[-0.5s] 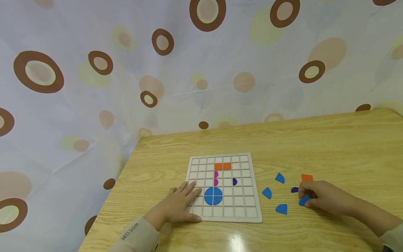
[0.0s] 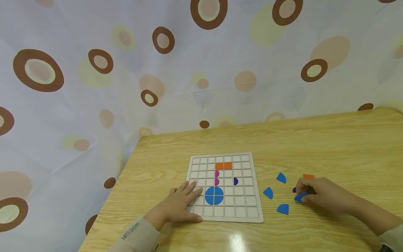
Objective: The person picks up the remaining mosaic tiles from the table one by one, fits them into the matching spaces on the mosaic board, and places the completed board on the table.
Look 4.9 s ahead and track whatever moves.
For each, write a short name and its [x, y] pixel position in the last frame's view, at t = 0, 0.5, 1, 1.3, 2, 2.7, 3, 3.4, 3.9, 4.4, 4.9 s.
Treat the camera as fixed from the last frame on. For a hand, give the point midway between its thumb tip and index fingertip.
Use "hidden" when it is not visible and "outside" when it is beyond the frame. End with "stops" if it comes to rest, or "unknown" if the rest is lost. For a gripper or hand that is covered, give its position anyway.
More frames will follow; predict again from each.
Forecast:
blue quarter-circle tile: [301, 197] [288, 193] [272, 188] [265, 188] [247, 188] [237, 188] [232, 189] stops
right hand: [298, 195] [287, 190] [271, 185] [264, 184] [247, 183] [238, 183] [235, 185] stops

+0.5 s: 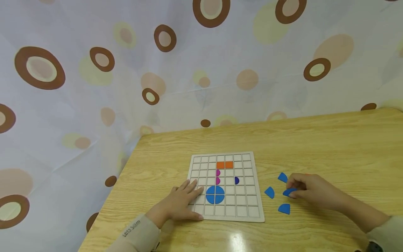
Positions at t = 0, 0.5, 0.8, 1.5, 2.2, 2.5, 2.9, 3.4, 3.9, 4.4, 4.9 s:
blue quarter-circle tile: [290, 193] [274, 188] [266, 188] [248, 187] [238, 187] [233, 189] stops
right hand: [289, 190] [273, 185] [266, 183] [248, 183] [240, 183] [237, 184] [234, 186] [234, 186] [234, 187] [235, 185] [243, 182]

